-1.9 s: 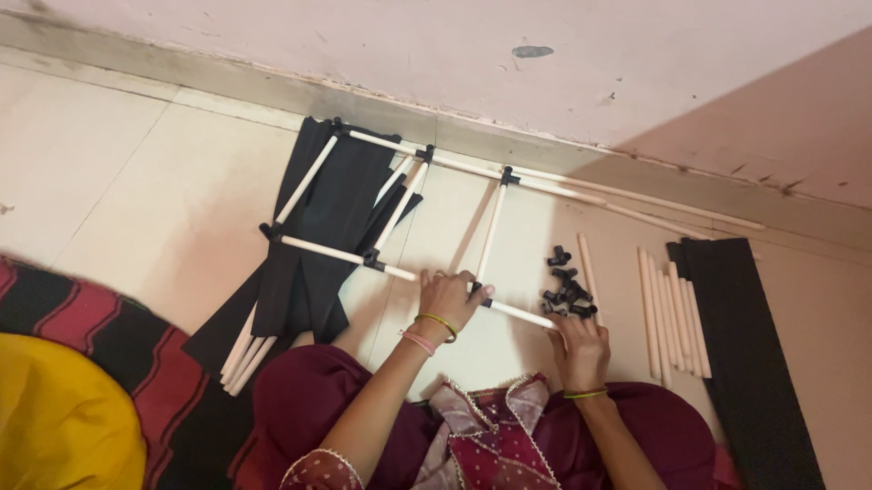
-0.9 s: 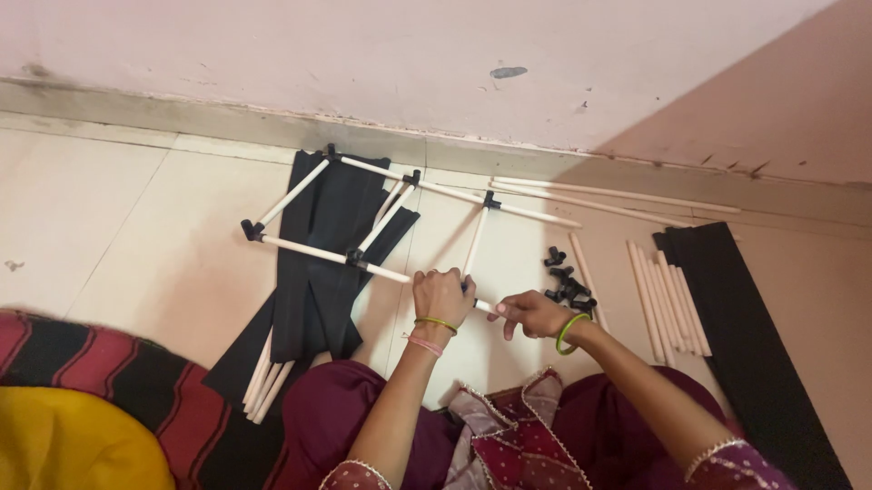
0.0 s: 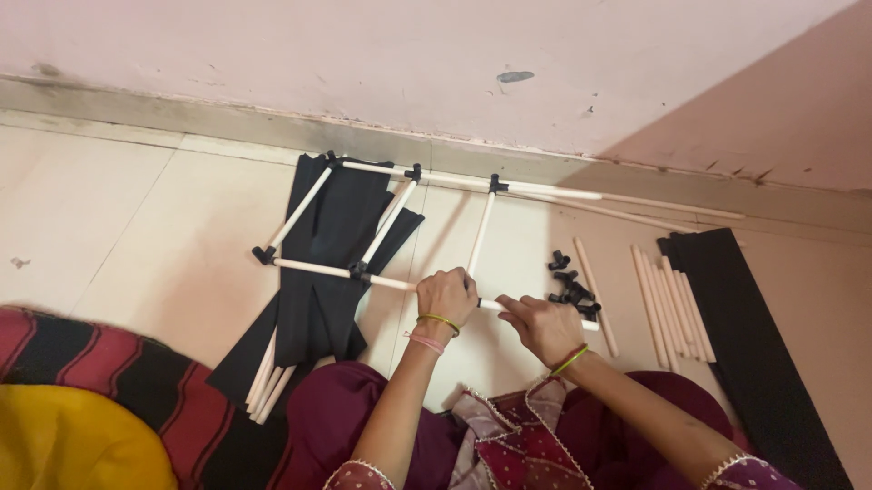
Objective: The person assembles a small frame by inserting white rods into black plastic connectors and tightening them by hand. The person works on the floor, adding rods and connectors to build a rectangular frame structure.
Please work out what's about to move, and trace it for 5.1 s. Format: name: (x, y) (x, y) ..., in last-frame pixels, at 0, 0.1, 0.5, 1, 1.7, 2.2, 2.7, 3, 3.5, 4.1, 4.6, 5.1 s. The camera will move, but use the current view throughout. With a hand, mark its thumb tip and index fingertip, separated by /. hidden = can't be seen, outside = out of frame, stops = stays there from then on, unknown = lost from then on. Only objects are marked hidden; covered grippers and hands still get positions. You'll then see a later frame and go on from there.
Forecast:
short white rod: (555, 191) (557, 189) (542, 217) (546, 214) (552, 196) (545, 217) (547, 216) (546, 220) (552, 204) (553, 197) (550, 210) (556, 193)
right hand: (501, 316)/(500, 299) (505, 315)/(501, 297) (493, 319)/(503, 315) (481, 308)/(486, 325) (492, 316)/(503, 310) (482, 304)/(482, 319) (485, 298)/(498, 329) (494, 300)/(512, 330) (496, 301)/(511, 314) (495, 303)/(515, 309) (485, 312)/(510, 330) (490, 312)/(510, 305)

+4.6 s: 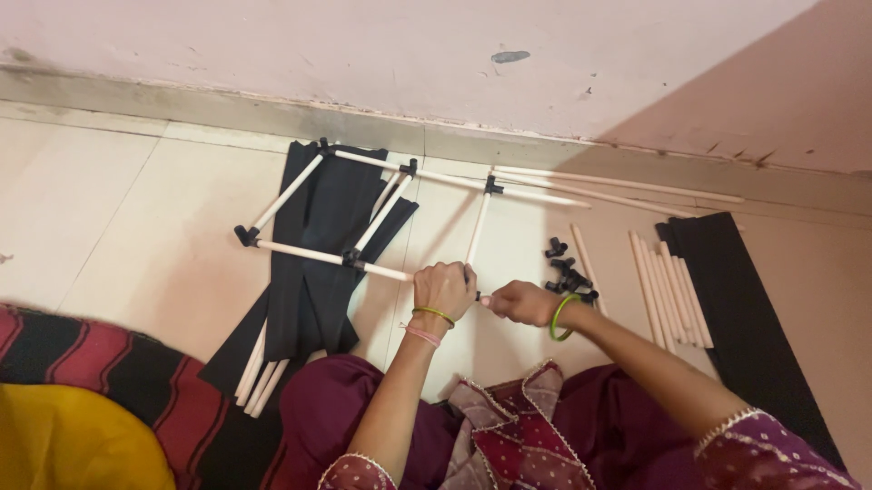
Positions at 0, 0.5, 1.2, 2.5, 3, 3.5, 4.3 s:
short white rod: (546, 197) (552, 180) (552, 184) (547, 186) (545, 187) (547, 179) (545, 187)
right hand: (481, 301)/(506, 319) (486, 301)/(505, 294) (491, 279)/(491, 309) (491, 289)/(495, 316) (491, 296)/(498, 305) (491, 297)/(497, 288) (493, 299)/(494, 311)

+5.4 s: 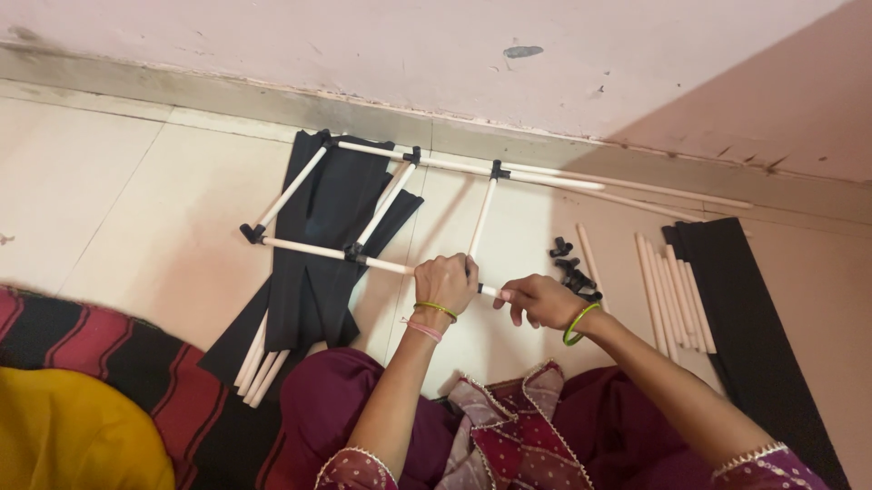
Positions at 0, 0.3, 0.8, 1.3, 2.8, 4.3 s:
white rod frame with black connectors: (386, 206) (385, 205) (386, 205) (386, 204) (392, 203) (394, 223)
short white rod: (541, 301) (544, 299) (545, 294) (572, 302) (702, 328) hidden
short white rod: (557, 182) (555, 181) (557, 178) (556, 179) (562, 186) (579, 233)
left hand: (470, 258)/(463, 274) (471, 258)/(464, 273) (471, 257)/(464, 273) (470, 258)/(464, 273) (475, 261)/(467, 276) (444, 321)/(439, 308)
right hand: (499, 294)/(497, 309) (504, 301)/(503, 290) (506, 299)/(507, 287) (539, 291)/(546, 281) (675, 299)/(685, 286) (595, 280)/(615, 249)

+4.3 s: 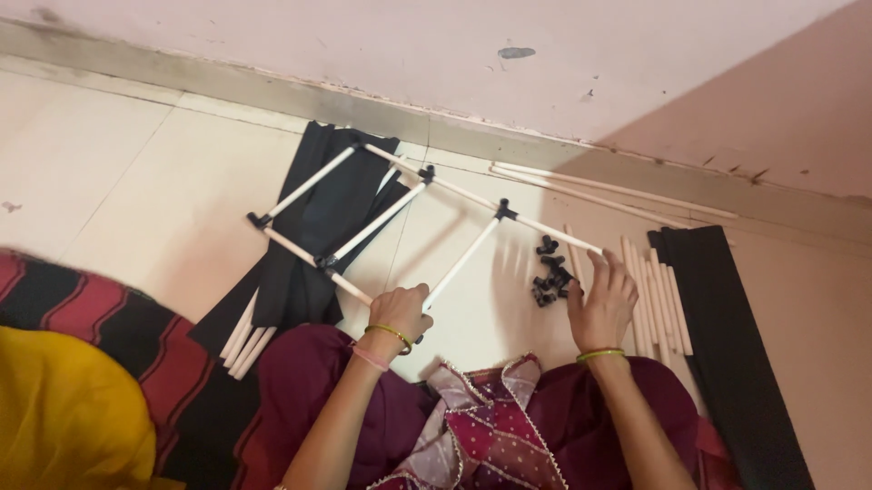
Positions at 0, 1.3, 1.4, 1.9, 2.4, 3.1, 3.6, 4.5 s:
white rod frame with black connectors: (377, 220) (380, 236) (380, 237) (379, 240) (377, 241) (380, 244) (366, 245) (362, 249)
short white rod: (560, 235) (528, 302) (526, 301) (519, 311) (519, 311) (532, 308) (514, 317) (527, 311)
left hand: (424, 319)/(420, 305) (464, 302)/(452, 289) (482, 287)/(467, 275) (508, 272)/(499, 271) (501, 271)/(492, 275) (509, 264)/(499, 267) (493, 287)/(486, 262) (488, 276)/(486, 265)
right hand: (574, 283)/(594, 253) (545, 323)/(533, 321) (545, 321)/(532, 323) (534, 331)/(520, 333) (532, 329)/(525, 324) (548, 331)/(548, 315) (530, 348)/(517, 336) (543, 327)/(544, 312)

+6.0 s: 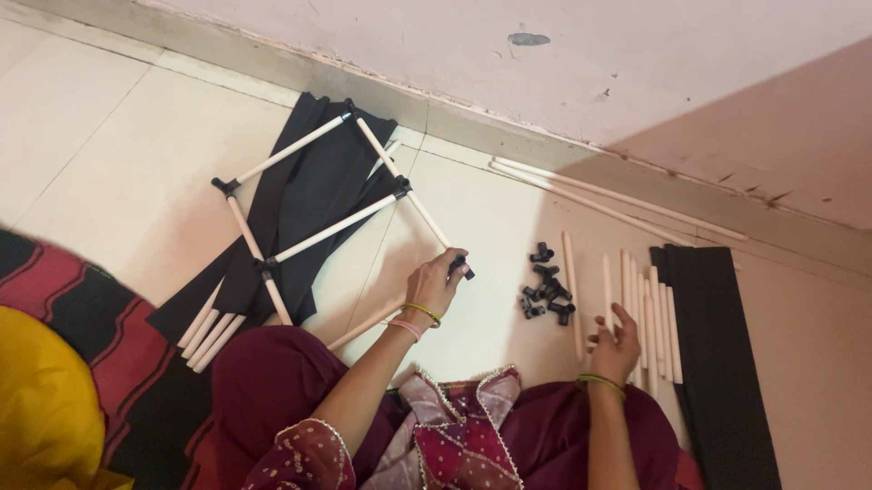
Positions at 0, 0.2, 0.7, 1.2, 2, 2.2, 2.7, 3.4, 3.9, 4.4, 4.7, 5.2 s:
white rod frame with black connectors: (335, 229) (335, 229) (336, 228) (336, 231) (345, 231) (353, 219) (390, 217) (391, 213) (416, 225) (425, 235) (421, 242) (418, 238)
short white rod: (608, 299) (627, 305) (657, 312) (649, 312) (589, 312) (582, 308) (585, 309) (612, 312) stops
left hand: (466, 266)/(464, 256) (465, 267)/(463, 256) (464, 269)/(462, 258) (463, 278)/(462, 258) (397, 307)/(397, 302) (416, 282)/(419, 272) (470, 306)/(471, 273) (416, 307)/(419, 303) (474, 319)/(470, 313) (483, 336)/(490, 326) (490, 346)/(492, 332) (487, 344)/(486, 334)
right hand: (603, 331)/(613, 306) (628, 332)/(624, 309) (659, 339)/(652, 325) (653, 337)/(649, 326) (603, 332)/(603, 321) (595, 336)/(596, 325) (592, 341)/(597, 326) (612, 343)/(623, 333) (565, 327)/(565, 318) (519, 328)/(513, 322) (511, 334)/(509, 327) (507, 341)/(508, 325)

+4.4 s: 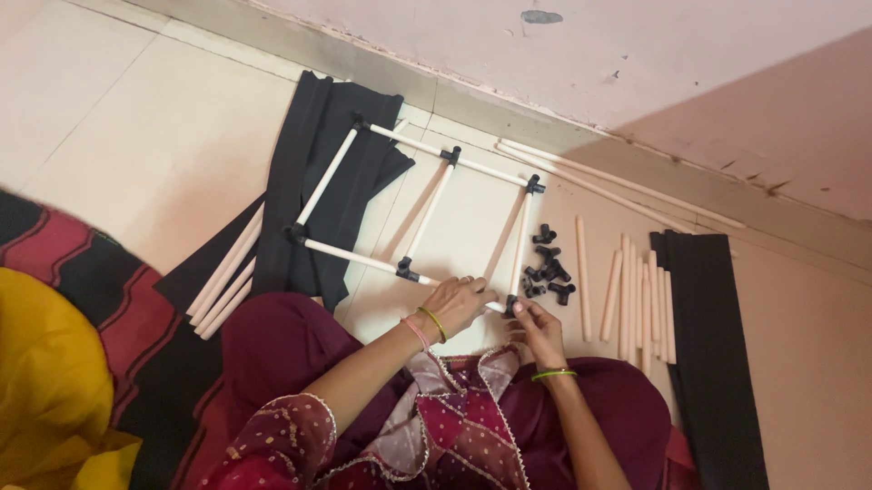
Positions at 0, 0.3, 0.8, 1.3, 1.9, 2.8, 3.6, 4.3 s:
white rod frame with black connectors: (429, 211) (425, 218) (422, 213) (420, 217) (420, 217) (394, 188) (391, 193) (388, 196)
left hand: (483, 311)/(490, 302) (490, 321)/(492, 308) (487, 319)/(486, 310) (489, 322)/(482, 310) (491, 324)/(484, 312) (475, 287)/(460, 281) (474, 293)/(453, 288) (482, 297)/(465, 295)
right hand: (518, 306)/(513, 300) (510, 311)/(508, 305) (506, 317)/(507, 303) (506, 309)/(497, 319) (511, 304)/(498, 303) (490, 234)/(478, 237) (479, 244)/(469, 246) (499, 236)/(484, 250)

